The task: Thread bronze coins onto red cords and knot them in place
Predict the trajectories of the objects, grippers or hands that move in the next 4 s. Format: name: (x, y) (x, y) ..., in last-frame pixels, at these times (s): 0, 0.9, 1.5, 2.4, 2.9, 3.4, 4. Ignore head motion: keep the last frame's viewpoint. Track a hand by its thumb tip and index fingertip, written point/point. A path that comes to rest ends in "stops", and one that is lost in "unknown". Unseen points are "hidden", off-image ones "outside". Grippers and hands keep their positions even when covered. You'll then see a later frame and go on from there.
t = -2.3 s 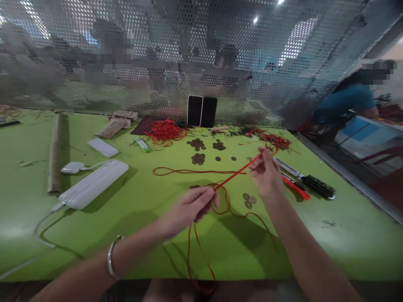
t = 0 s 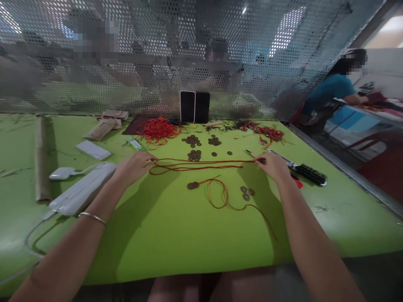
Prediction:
red cord: (205, 161) (204, 162) (203, 162) (196, 163) stops
red cord: hidden hidden (155, 144) (130, 74) (118, 55) (97, 20) (49, 51)
right hand: (258, 162)/(255, 161) (259, 161)/(256, 159) (256, 160)/(253, 158) (252, 157)/(249, 157) (251, 158)/(247, 158) (246, 158)/(242, 157) (150, 137)/(149, 147)

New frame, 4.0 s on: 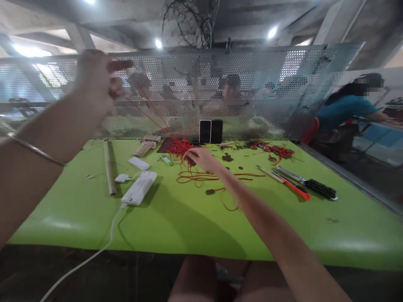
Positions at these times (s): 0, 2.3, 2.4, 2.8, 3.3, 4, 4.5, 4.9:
red cord: (148, 113) hidden (132, 141) (144, 146) (172, 123) (197, 150) (210, 142) (195, 165)
right hand: (185, 152)/(182, 159) (181, 136)/(185, 137) (177, 122)/(179, 123) (161, 152)/(153, 159) (208, 142)/(208, 148) (291, 143)/(288, 149) (212, 177)/(209, 189) (226, 192)/(225, 199)

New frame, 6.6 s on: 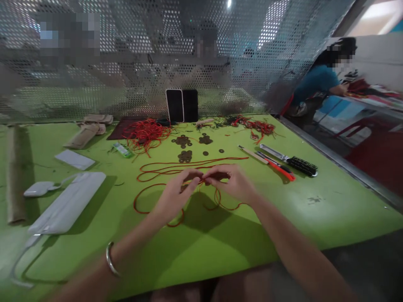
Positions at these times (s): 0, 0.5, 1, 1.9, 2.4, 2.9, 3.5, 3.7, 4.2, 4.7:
red cord: (157, 197) (157, 194) (157, 192) (208, 159) (203, 158) (204, 159) (200, 162) stops
left hand: (199, 179)/(202, 176) (196, 184)/(195, 186) (195, 186)/(192, 186) (157, 175)/(159, 177) (139, 167)/(143, 170) (160, 147)/(161, 154) (145, 169)/(144, 170) (143, 168)/(144, 166) (144, 167)/(144, 167) (140, 167)/(142, 166)
right hand: (206, 182)/(202, 179) (207, 182)/(202, 178) (208, 181)/(205, 177) (260, 147)/(267, 148) (262, 153)/(268, 153) (262, 145)/(266, 146) (255, 158)/(257, 157) (254, 159)/(252, 155) stops

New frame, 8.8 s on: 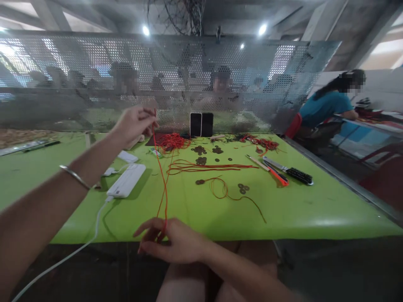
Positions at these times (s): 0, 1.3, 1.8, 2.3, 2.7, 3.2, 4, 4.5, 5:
red cord: (162, 174) (164, 206) (167, 207) (169, 194) (181, 213) (218, 209) (238, 178) (236, 157) (214, 161)
left hand: (148, 116)/(150, 115) (174, 150)/(171, 149) (177, 153)/(175, 154) (177, 137)/(177, 135) (216, 162)/(216, 159) (231, 173)/(232, 168) (234, 184)/(237, 178) (179, 155)/(176, 160) (172, 155)/(170, 159)

